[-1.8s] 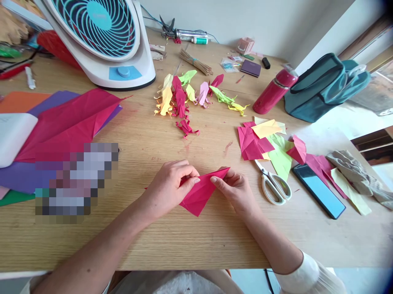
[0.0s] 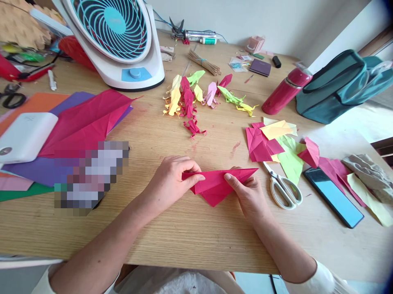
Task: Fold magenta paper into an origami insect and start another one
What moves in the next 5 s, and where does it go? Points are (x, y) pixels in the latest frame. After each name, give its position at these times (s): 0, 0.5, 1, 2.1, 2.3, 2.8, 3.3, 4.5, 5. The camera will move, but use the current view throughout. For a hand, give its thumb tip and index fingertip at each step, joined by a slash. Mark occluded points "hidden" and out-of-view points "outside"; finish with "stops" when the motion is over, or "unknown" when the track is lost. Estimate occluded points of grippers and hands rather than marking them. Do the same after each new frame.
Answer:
magenta folded paper triangle: (214, 184) (206, 190) (196, 201) (196, 195) (196, 195) (197, 196) (196, 197) (193, 200) (191, 197)
left hand: (200, 176)/(196, 180) (196, 180)/(192, 185) (190, 183)/(187, 188) (194, 213)/(199, 194) (195, 214)/(199, 194) (197, 215)/(200, 194) (188, 221)/(197, 196) (201, 237)/(201, 195) (212, 234)/(212, 199)
right hand: (226, 174)/(225, 177) (240, 171)/(235, 168) (211, 201)/(202, 193) (211, 200)/(201, 192) (210, 200)/(200, 191) (213, 206)/(201, 194) (215, 210)/(203, 195) (243, 218)/(244, 195) (243, 218)/(243, 196)

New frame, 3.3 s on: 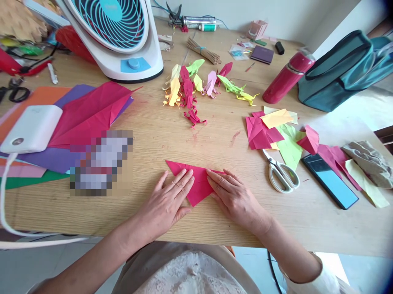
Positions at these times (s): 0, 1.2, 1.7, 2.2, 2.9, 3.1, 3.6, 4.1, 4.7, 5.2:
magenta folded paper triangle: (197, 182) (194, 185) (193, 182) (187, 185) (186, 187) (186, 185) (186, 187) (187, 188) (190, 189) (192, 205)
left hand: (190, 204)/(198, 181) (202, 217)/(201, 180) (212, 215)/(212, 185) (229, 222)/(218, 183) (235, 218)/(226, 183) (233, 217)/(226, 184) (222, 205)/(220, 179) (209, 204)/(204, 178) (199, 207)/(189, 175) (202, 234)/(194, 194)
right hand: (214, 194)/(203, 180) (241, 201)/(243, 180) (241, 201)/(242, 181) (241, 201)/(240, 183) (243, 200)/(241, 183) (241, 202)/(239, 183) (227, 200)/(217, 181) (225, 200)/(216, 179) (223, 199)/(215, 180) (227, 204)/(220, 186)

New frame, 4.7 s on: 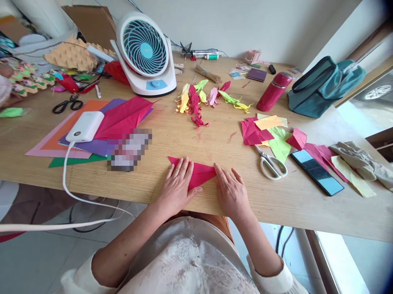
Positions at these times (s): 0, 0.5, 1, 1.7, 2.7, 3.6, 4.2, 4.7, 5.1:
magenta folded paper triangle: (193, 172) (195, 185) (198, 205) (196, 121) (202, 130) (197, 149) (194, 153) (195, 152) (199, 147)
left hand: (201, 187)/(193, 163) (202, 208)/(196, 176) (187, 203)/(201, 194) (199, 122)/(197, 121) (202, 132)/(202, 133) (202, 129)/(197, 136) (195, 121)/(193, 129) (194, 122)/(192, 129) (205, 135)/(203, 139)
right hand: (220, 181)/(214, 165) (222, 182)/(217, 166) (237, 176)/(232, 173) (220, 125)/(220, 132) (215, 138)/(215, 147) (205, 145)/(208, 155) (205, 148)/(208, 157) (203, 151)/(209, 159) (206, 144)/(210, 154)

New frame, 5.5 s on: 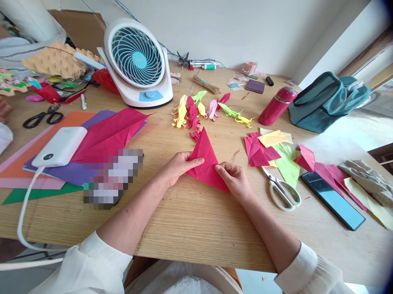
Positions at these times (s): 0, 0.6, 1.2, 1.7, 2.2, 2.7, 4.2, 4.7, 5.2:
magenta folded paper triangle: (204, 163) (207, 153) (215, 169) (200, 146) (228, 174) (219, 175) (206, 189) stops
left hand: (208, 160)/(207, 161) (208, 161)/(205, 160) (202, 159)/(208, 159) (207, 156)/(201, 153) (211, 165)/(215, 158) (219, 172)/(212, 174) (208, 156)/(199, 166) (202, 154)/(193, 165) (199, 151)/(196, 162)
right hand: (215, 166)/(219, 178) (217, 164)/(218, 173) (224, 160)/(222, 154) (217, 165)/(219, 161) (238, 155)/(237, 158) (226, 160)/(223, 163) (210, 182)/(218, 187) (210, 184)/(217, 189) (211, 182)/(215, 187)

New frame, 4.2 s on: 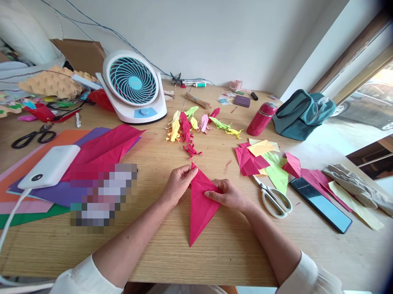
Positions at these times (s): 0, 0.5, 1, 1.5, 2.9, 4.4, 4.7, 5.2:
magenta folded paper triangle: (201, 202) (201, 202) (201, 202) (203, 188) (205, 180) (205, 176) stops
left hand: (201, 168)/(193, 179) (195, 167)/(187, 178) (192, 165)/(190, 175) (205, 175)/(197, 184) (200, 173)/(197, 177) stops
right hand: (204, 195)/(212, 198) (203, 196)/(212, 201) (204, 194)/(209, 199) (207, 183)/(207, 187) (210, 180)/(209, 183) (213, 175)/(217, 177) stops

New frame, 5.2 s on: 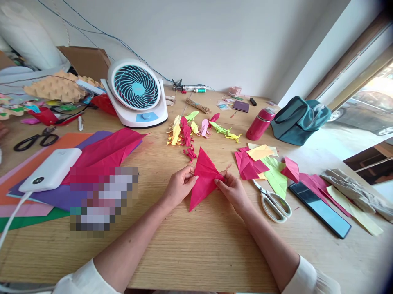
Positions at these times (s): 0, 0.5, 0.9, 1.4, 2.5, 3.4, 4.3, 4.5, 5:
magenta folded paper triangle: (204, 177) (204, 178) (205, 179) (205, 181) (205, 184) (205, 187) (205, 186) (205, 186) (204, 182)
right hand: (213, 179)/(219, 182) (214, 180)/(219, 182) (215, 179)/(220, 181) (216, 179)/(220, 180) (219, 178)/(221, 178) (218, 177)/(219, 176) (220, 177)/(219, 179) (219, 177)/(219, 178) (220, 174)/(222, 169)

